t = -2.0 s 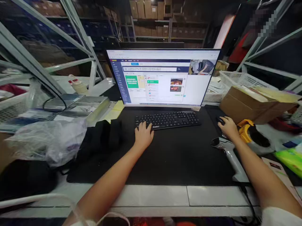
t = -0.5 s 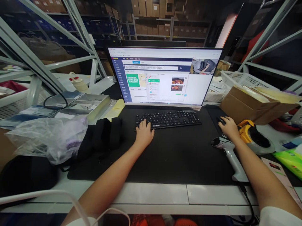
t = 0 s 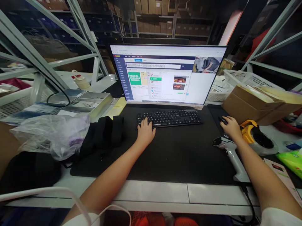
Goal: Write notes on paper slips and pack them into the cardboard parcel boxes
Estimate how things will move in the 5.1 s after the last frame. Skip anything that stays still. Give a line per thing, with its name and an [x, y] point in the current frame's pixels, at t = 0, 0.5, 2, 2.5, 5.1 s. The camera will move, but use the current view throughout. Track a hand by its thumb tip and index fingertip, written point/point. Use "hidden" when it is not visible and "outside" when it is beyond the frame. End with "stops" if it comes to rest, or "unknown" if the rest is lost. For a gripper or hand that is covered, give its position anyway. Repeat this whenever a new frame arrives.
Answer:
left hand: [154, 128]/[151, 122] [154, 128]/[150, 121] [154, 129]/[153, 122] [181, 126]/[181, 119] unknown

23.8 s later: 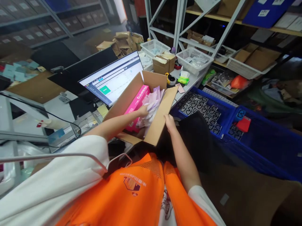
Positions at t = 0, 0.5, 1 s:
left hand: [149, 115]/[150, 109] [152, 110]/[153, 107] [150, 135]/[151, 119]
right hand: [164, 114]/[161, 115] [175, 125]/[171, 124] [205, 145]/[207, 148]

